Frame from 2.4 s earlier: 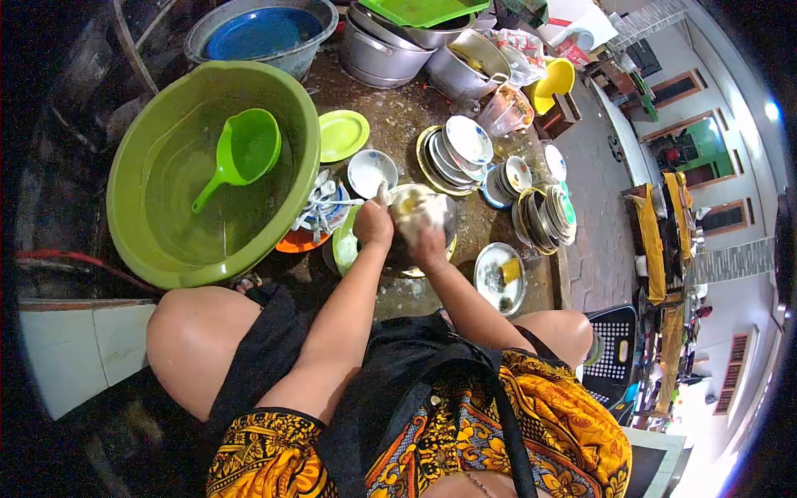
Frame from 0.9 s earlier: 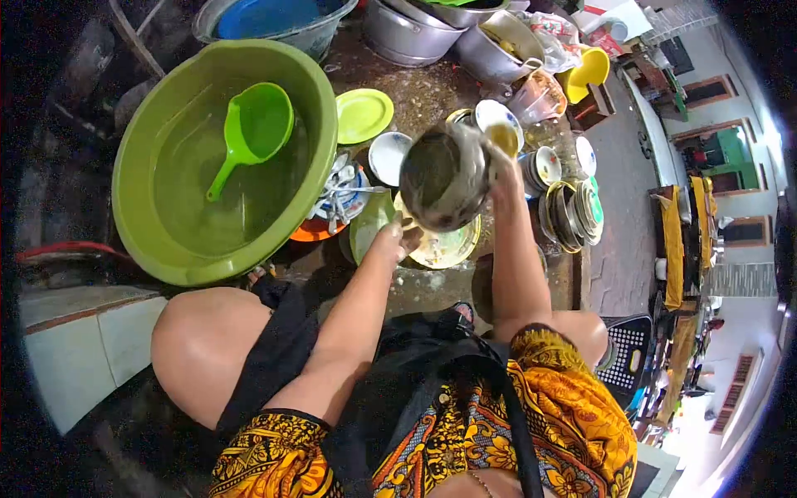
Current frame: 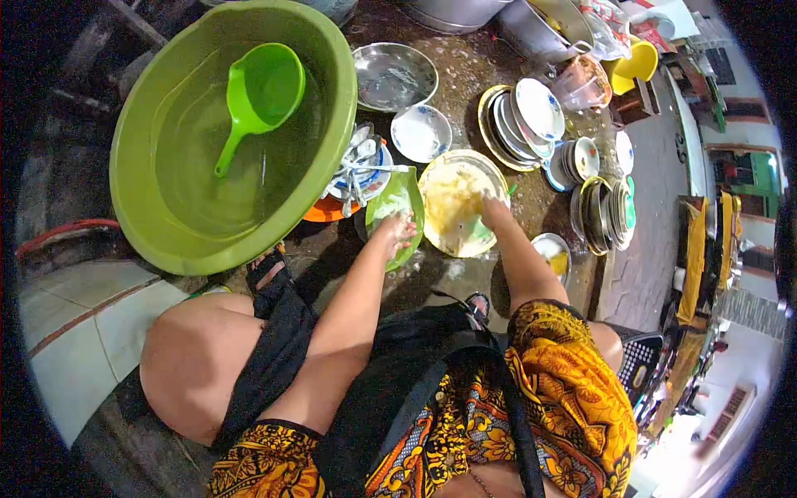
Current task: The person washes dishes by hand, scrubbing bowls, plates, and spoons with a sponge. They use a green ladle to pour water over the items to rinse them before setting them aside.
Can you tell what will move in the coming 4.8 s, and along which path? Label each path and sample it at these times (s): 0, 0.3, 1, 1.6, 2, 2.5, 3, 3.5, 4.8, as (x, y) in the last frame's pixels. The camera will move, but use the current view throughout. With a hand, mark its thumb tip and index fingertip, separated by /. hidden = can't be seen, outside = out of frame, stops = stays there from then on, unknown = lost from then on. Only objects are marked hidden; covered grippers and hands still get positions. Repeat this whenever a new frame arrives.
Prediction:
yellow-rimmed cream plate: (462, 203) (462, 203) (462, 203) (462, 203) (462, 203) (465, 203) (496, 171) (470, 228) (480, 214)
small green plastic spoon: (493, 218) (510, 231) (424, 211) (454, 232) (398, 205) (398, 205) (394, 206) (396, 216) (396, 216)
yellow scrubbing sponge: hidden (470, 226) (437, 223) (467, 211) (435, 242) (433, 236) (521, 188) (447, 239) (495, 231)
left hand: (409, 211)/(412, 215) (418, 215)/(420, 220) (430, 213)/(437, 221) (445, 243)/(441, 231) (392, 222)/(388, 224) (384, 221)/(383, 214) (383, 220)/(376, 210) (443, 205)/(433, 197) (442, 181)/(440, 180)
right hand: (486, 210)/(485, 197) (481, 231)/(485, 227) (444, 238)/(448, 221) (473, 215)/(472, 212) (446, 256)/(445, 239) (438, 250)/(442, 231) (515, 198)/(521, 185) (446, 250)/(452, 233) (486, 228)/(490, 226)

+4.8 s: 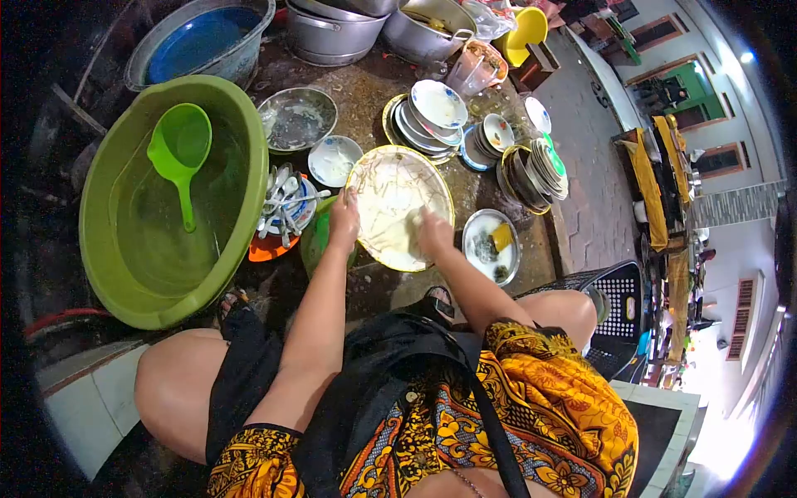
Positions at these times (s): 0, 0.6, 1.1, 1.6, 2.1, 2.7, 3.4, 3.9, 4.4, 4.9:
yellow-rimmed cream plate: (398, 208) (390, 207) (399, 195) (406, 199) (419, 205) (411, 198) (395, 176) (380, 175) (366, 172) (391, 177)
yellow scrubbing sponge: (421, 220) (423, 197) (424, 183) (399, 174) (392, 178) (425, 175) (459, 153) (378, 197) (389, 198) (440, 147)
left hand: (353, 189)/(354, 190) (351, 192)/(352, 193) (351, 184)/(351, 183) (350, 183)/(352, 183) (357, 183)/(360, 184) (363, 184)/(362, 176) (326, 179)/(343, 176) (323, 166)/(338, 168) (311, 158)/(329, 157) (333, 150)/(356, 142)
right hand: (411, 220)/(416, 217) (418, 214)/(429, 199) (410, 207)/(419, 193) (391, 191)/(397, 179) (386, 198)/(394, 187) (413, 194)/(417, 189) (440, 162)/(444, 144) (378, 217)/(390, 185) (380, 214)/(386, 192) (429, 148)/(438, 147)

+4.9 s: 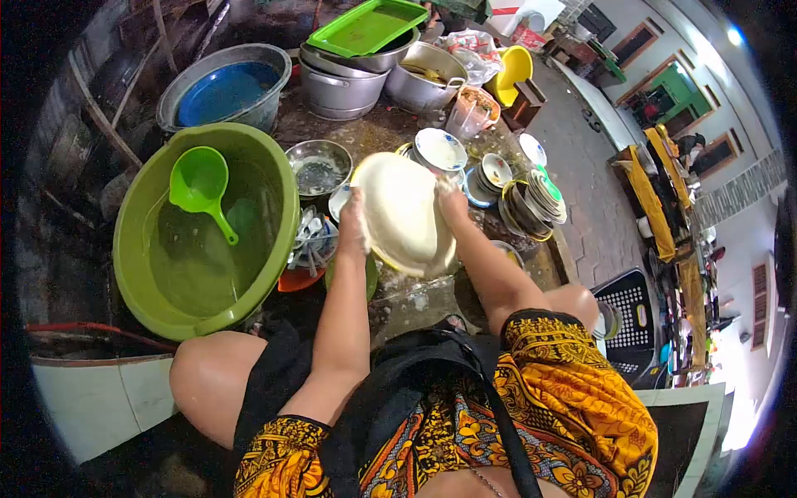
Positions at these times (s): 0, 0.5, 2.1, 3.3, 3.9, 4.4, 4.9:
yellow-rimmed cream plate: (403, 214) (379, 179) (330, 155) stops
yellow scrubbing sponge: (443, 184) (517, 162) hidden hidden (476, 233) (457, 225) (429, 213)
green water ladle: (199, 182) (199, 182) (199, 182) (196, 180) (207, 192) (250, 165) (391, 173)
white bowl with blue flowers: (440, 149) (440, 149) (440, 149) (448, 209) (452, 207) (456, 208) (478, 206)
rose-patterned plate with teal rim: hidden hidden (448, 176) (457, 237) stops
white plate with blue flowers: hidden hidden (427, 179) (425, 240) (426, 251) stops
large yellow-rimmed metal dish: (411, 168) (411, 168) (429, 182) (417, 239) (419, 252) stops
left hand: (357, 185)/(374, 180) (386, 174)/(383, 176) (319, 201)/(324, 176) (227, 197)/(207, 213) (231, 227)/(223, 227) (266, 208)/(262, 218) (390, 222)/(384, 224)
right hand: (434, 186)/(442, 185) (507, 178)/(507, 164) (440, 205)/(439, 209) (447, 283)/(438, 272) (476, 229)/(474, 224) (459, 220)/(457, 207) (431, 209)/(428, 195)

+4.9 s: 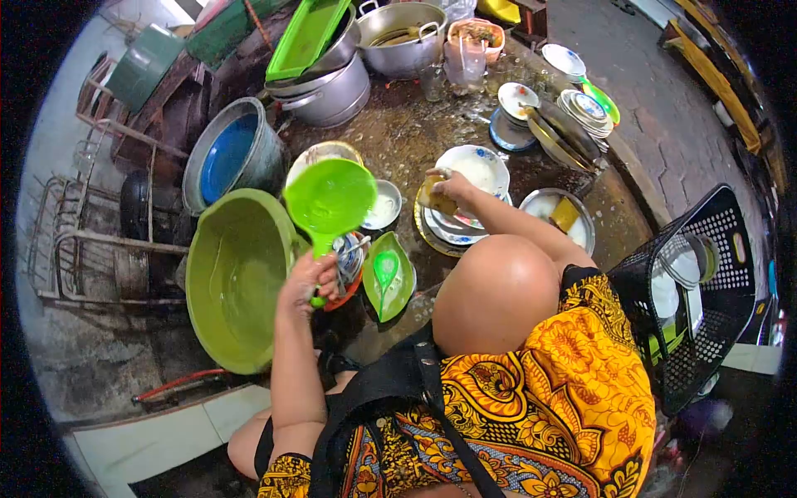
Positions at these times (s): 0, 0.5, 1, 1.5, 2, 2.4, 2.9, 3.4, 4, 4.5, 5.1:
yellow scrubbing sponge: (435, 194) (477, 171) (500, 166) (530, 229) (537, 214) (471, 200) (465, 208) (426, 229) (417, 228) (417, 232) (434, 190)
green water ladle: (330, 199) (446, 134) (470, 78) (491, 148) (376, 182) (224, 220) (255, 296) (235, 265) stops
white bowl with blue flowers: (474, 173) (474, 183) (474, 155) (458, 158) (458, 158) (457, 170) (452, 175) (419, 195) (419, 190) (409, 183) (420, 199)
left hand: (336, 256)/(333, 258) (449, 168)/(443, 170) (477, 111)/(471, 113) (481, 190)/(477, 194) (373, 239)/(370, 243) (236, 265)/(245, 272) (247, 297)/(236, 298) (416, 211)/(415, 207) (388, 204)/(398, 205) (384, 203)/(394, 204) (390, 211)/(394, 210)
right hand: (434, 190)/(427, 174) (473, 165)/(476, 159) (502, 159)/(504, 152) (534, 234)/(531, 226) (531, 217)/(531, 213) (483, 209)/(473, 202) (468, 212)/(462, 206) (429, 237)/(428, 232) (429, 239)/(416, 227) (430, 236)/(419, 225) (445, 213)/(442, 208)

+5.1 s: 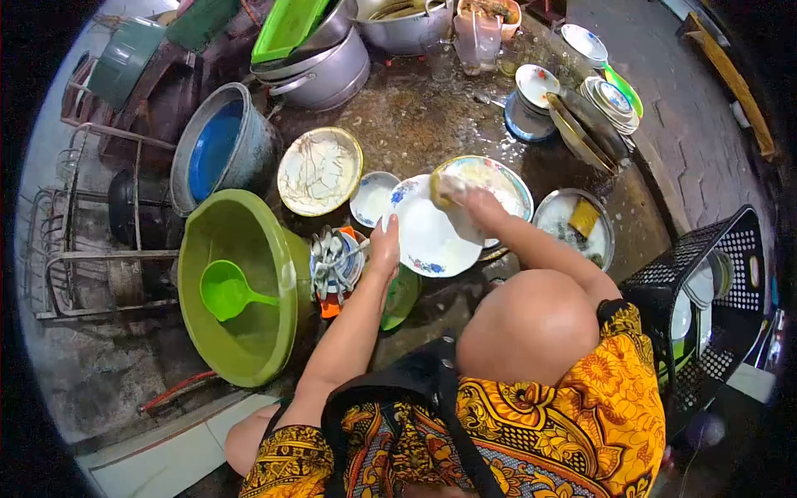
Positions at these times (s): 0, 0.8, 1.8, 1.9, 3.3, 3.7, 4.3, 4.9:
yellow scrubbing sponge: (443, 189) (425, 239) (471, 159) (477, 161) (522, 183) (514, 188) (470, 198) (447, 176)
white bowl with blue flowers: (432, 225) (419, 217) (416, 206) (415, 210) (326, 160) (315, 163) stops
rose-patterned plate with teal rim: (491, 192) (491, 192) (491, 192) (491, 192) (479, 192) (473, 184) (411, 180) (450, 213)
left hand: (393, 217)/(398, 213) (387, 212)/(392, 207) (388, 207)/(407, 203) (387, 205)/(405, 200) (314, 156)/(320, 155) (332, 176)/(326, 179) (406, 194)/(413, 190) (418, 201)/(431, 213)
right hand: (456, 216)/(452, 210) (439, 248)/(433, 227) (458, 165)/(458, 162) (467, 166)/(469, 161) (513, 193)/(520, 181) (509, 198)/(515, 190) (468, 193)/(466, 188) (442, 189)/(437, 160)

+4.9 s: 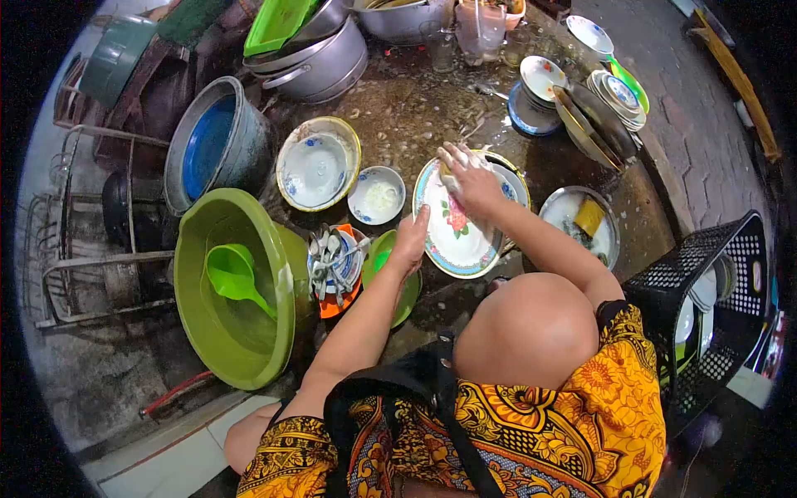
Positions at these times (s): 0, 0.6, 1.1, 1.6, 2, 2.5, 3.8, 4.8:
yellow scrubbing sponge: (451, 174) (467, 182) (477, 187) (471, 215) (441, 237) (434, 233) (499, 190) (505, 201)
rose-patterned plate with teal rim: (457, 218) (447, 214) (341, 169) (317, 170) stops
small white saucer: hidden hidden (469, 197) (469, 193) (449, 216) (436, 215) (332, 176) (317, 175)
white plate with blue flowers: (509, 190) (509, 190) (509, 190) (509, 190) (509, 190) (509, 190) (473, 204) (471, 208)
left hand: (420, 201)/(434, 212) (421, 212)/(425, 206) (322, 187)/(325, 181) (368, 201)/(377, 205) (434, 218)/(437, 215) (410, 205)/(418, 204) (324, 190)/(321, 183) (436, 228)/(439, 231)
right hand: (446, 187)/(441, 157) (482, 159)/(464, 162) (480, 195)/(481, 188) (473, 220)/(476, 220) (444, 251)/(439, 230) (449, 245)/(439, 224) (495, 195)/(500, 194) (508, 202)/(516, 191)

